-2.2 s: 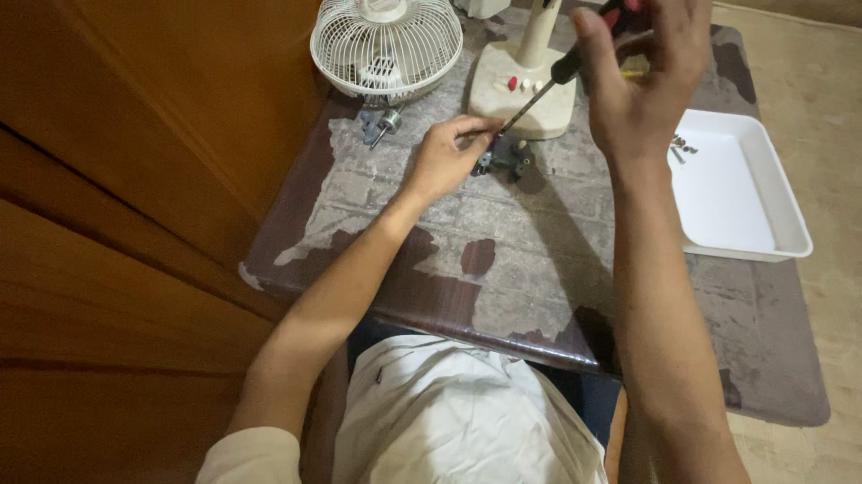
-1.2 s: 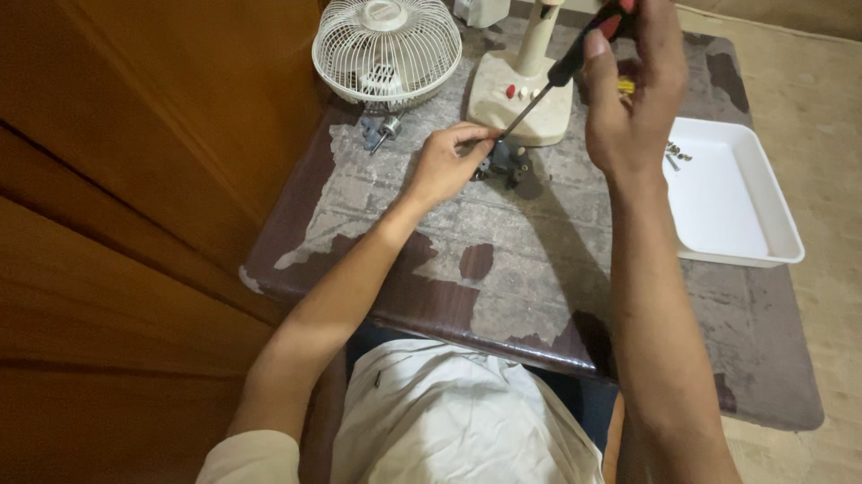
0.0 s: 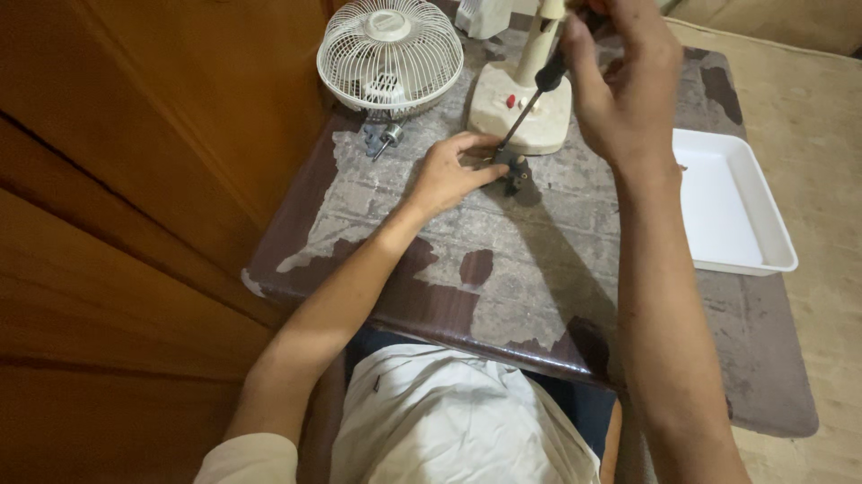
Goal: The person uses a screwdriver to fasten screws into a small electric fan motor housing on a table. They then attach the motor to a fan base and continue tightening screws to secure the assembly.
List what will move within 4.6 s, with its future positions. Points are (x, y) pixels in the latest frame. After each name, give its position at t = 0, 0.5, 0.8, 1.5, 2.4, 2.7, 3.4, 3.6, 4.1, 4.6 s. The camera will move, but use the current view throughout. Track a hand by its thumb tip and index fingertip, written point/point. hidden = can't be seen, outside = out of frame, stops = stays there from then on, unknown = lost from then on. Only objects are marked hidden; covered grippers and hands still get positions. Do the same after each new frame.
red and black screwdriver: (547, 79) (559, 88) (557, 85) (548, 86) (556, 87) (554, 85) (546, 83) (546, 80) (548, 79) (633, 82)
right hand: (576, 32)/(583, 9) (574, 40)/(601, 12) (570, 30)/(599, 29) (574, 42)/(584, 15) (569, 40)/(604, 32) (588, 51)/(597, 27) (566, 40)/(574, 8) (558, 38)/(581, 7) (562, 37)/(587, 0) (655, 64)/(693, 32)

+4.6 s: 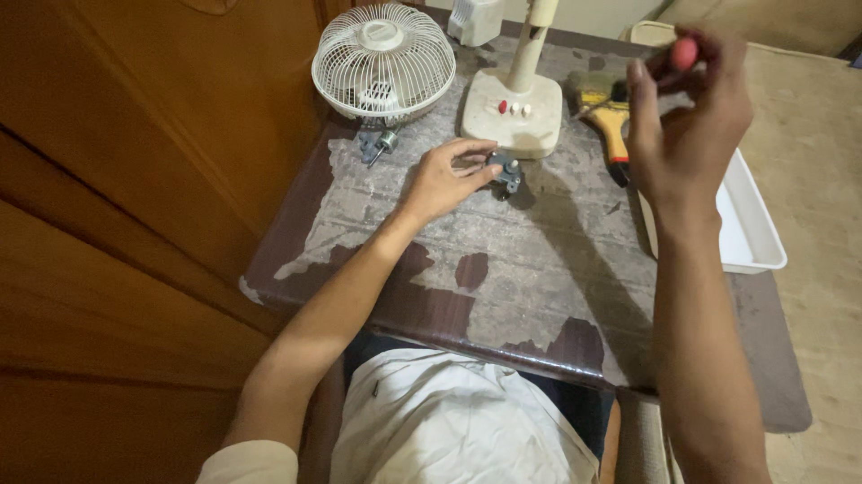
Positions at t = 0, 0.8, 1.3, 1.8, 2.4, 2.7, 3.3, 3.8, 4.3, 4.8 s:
red and black screwdriver: (622, 90) (596, 153) (574, 162) (571, 175) (572, 141) stops
left hand: (498, 170)/(496, 142) (480, 172)/(495, 154) (485, 169)/(496, 153) (491, 171)/(497, 153) (484, 172)/(491, 153) (485, 159)/(491, 149) (485, 161)/(493, 154) (487, 161)/(498, 144) (498, 181)/(498, 146) (489, 192)/(478, 151)
right hand: (642, 73)/(678, 42) (579, 164)/(603, 145) (558, 179)/(578, 163) (553, 186)/(582, 175) (515, 201)/(525, 153) (519, 189)/(528, 156) (512, 201)/(525, 154) (521, 182)/(532, 148) (515, 204)/(535, 126) (528, 180)/(535, 135)

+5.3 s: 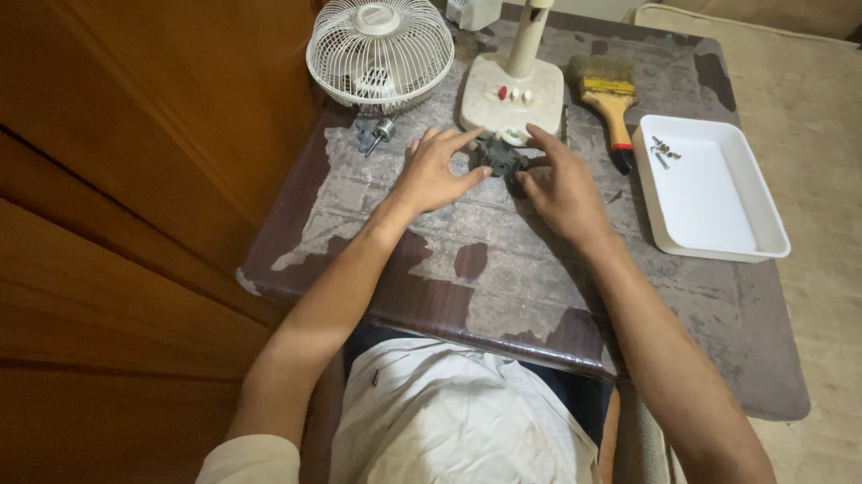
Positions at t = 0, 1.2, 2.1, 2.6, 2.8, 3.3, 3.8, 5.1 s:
dark gray motor gearbox housing: (501, 155) (500, 161) (500, 161) (500, 161) (500, 161) (499, 160) (498, 159) (514, 181)
gray metal motor bracket: (365, 130) hidden (350, 125) (348, 131) (344, 130) (400, 110) (572, 141) (525, 161)
left hand: (485, 176)/(483, 133) (423, 111)/(416, 101) (362, 122)/(339, 121) (354, 136)/(340, 131) (346, 132)/(339, 124) (398, 113)/(390, 94) (492, 183)/(484, 139) (514, 223)/(507, 140)
right hand: (521, 178)/(528, 125) (535, 183)/(544, 122) (411, 198)/(403, 164) (364, 158)/(354, 134) (364, 156)/(350, 131) (419, 120)/(425, 111) (579, 123)/(581, 121) (542, 146)/(561, 144)

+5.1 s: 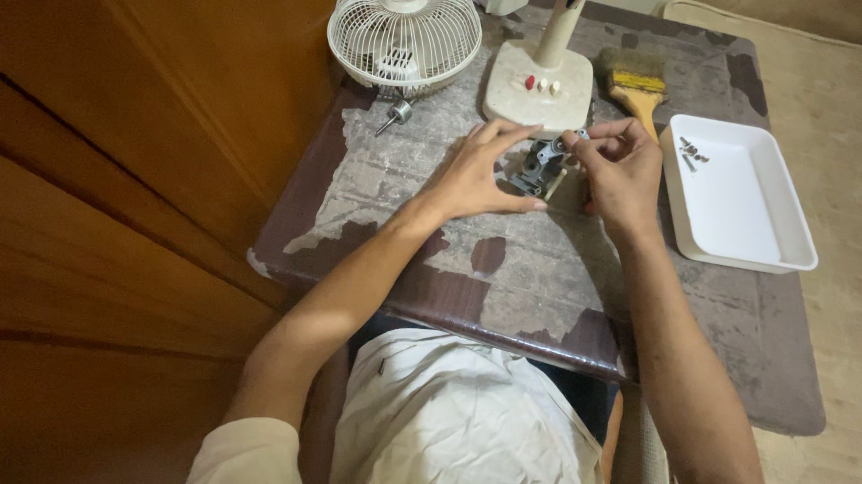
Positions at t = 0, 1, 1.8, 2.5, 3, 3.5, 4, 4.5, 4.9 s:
dark gray motor gearbox housing: (537, 173) (549, 169) (543, 173) (540, 165) (540, 163) (536, 158) (535, 145) stops
gray metal motor bracket: (554, 152) (573, 136) (575, 145) (542, 151) (539, 152) (535, 151) stops
left hand: (537, 216)/(535, 130) (537, 207)/(526, 154) (557, 213)/(539, 151) (538, 182)/(529, 148) (541, 180)/(532, 144) (532, 178)/(530, 144) (527, 168)/(522, 138) stops
right hand: (572, 137)/(592, 137) (574, 141)/(595, 119) (591, 144)/(607, 132) (561, 143)/(580, 138) (554, 145)/(574, 145) (549, 151)/(566, 141) (538, 165)/(560, 148) stops

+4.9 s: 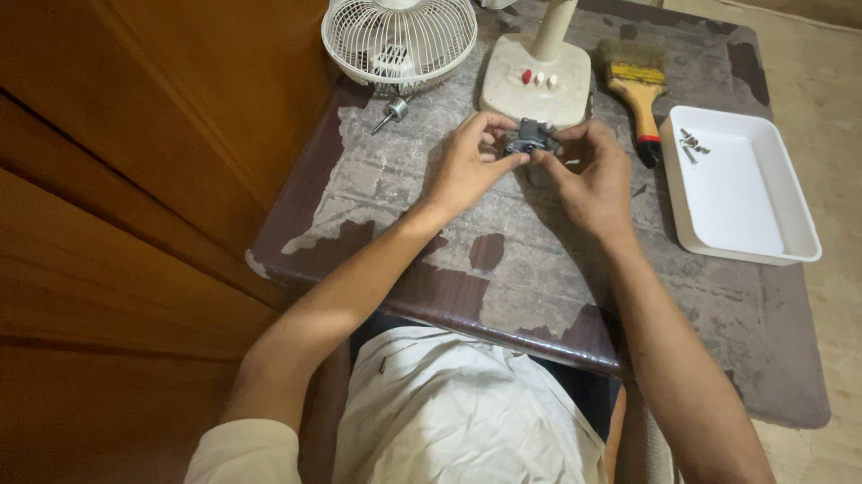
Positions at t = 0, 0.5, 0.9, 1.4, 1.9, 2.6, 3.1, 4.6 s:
small metal screw: hidden hidden hidden hidden (686, 153) (697, 132) (546, 146) (538, 154)
left hand: (528, 157)/(515, 127) (524, 163)/(515, 138) (524, 164)/(515, 142) (525, 175)/(516, 149) (525, 175)/(517, 148) (522, 169)/(515, 144) (516, 168)/(509, 143) (516, 172)/(510, 148)
right hand: (538, 156)/(559, 141) (541, 165)/(559, 142) (543, 162)/(562, 140) (657, 98)/(663, 95) (695, 156)/(704, 155) (710, 126)/(713, 118) (556, 154)/(551, 138) (548, 160)/(544, 147)

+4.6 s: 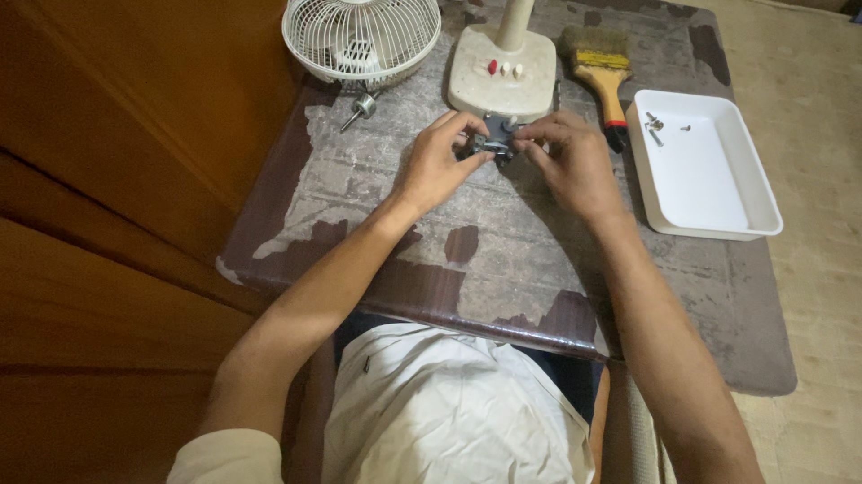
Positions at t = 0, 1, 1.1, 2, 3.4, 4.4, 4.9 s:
red and black screwdriver: (558, 98) (563, 139) (563, 135) (696, 76) (641, 97) (635, 108) (629, 102)
right hand: (524, 148)/(519, 134) (557, 164)/(570, 136) (560, 145)/(557, 134) (730, 86)/(774, 69) (672, 101)/(777, 70) (706, 80)/(772, 33) (702, 90)/(783, 45)

